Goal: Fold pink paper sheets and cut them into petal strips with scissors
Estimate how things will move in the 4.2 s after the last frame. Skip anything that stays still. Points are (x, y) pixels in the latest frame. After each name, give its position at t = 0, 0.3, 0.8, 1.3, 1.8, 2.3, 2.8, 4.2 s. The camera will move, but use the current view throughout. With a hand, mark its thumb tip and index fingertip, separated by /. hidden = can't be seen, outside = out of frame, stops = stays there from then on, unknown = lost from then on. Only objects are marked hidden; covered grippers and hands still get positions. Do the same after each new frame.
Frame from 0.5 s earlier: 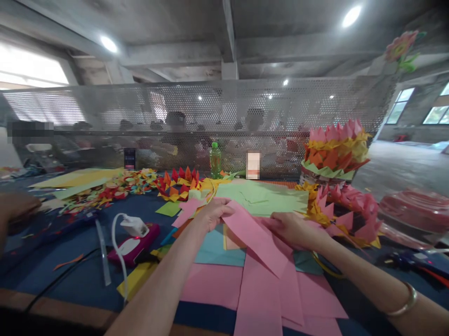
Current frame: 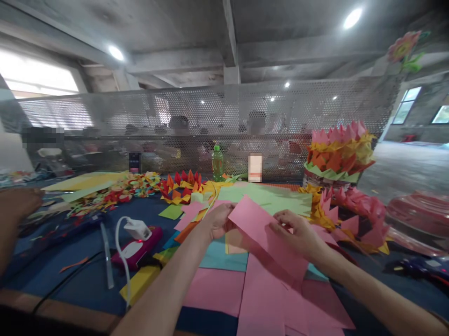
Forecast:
pink paper strips: (268, 238) (269, 241) (268, 243) (268, 243) (268, 242) (257, 217) (255, 205) (261, 202)
left hand: (247, 211)/(246, 213) (242, 202)/(245, 205) (240, 198)/(247, 204) (248, 219)/(254, 205) (248, 215)/(255, 206) (233, 199)/(233, 196) (228, 197)/(227, 187) (234, 197)/(234, 197)
right hand: (273, 222)/(279, 232) (272, 226)/(279, 237) (271, 227)/(278, 243) (268, 227)/(271, 243) (268, 227)/(269, 241) (274, 222)/(280, 213) (282, 213)/(282, 225) (287, 210)/(287, 219)

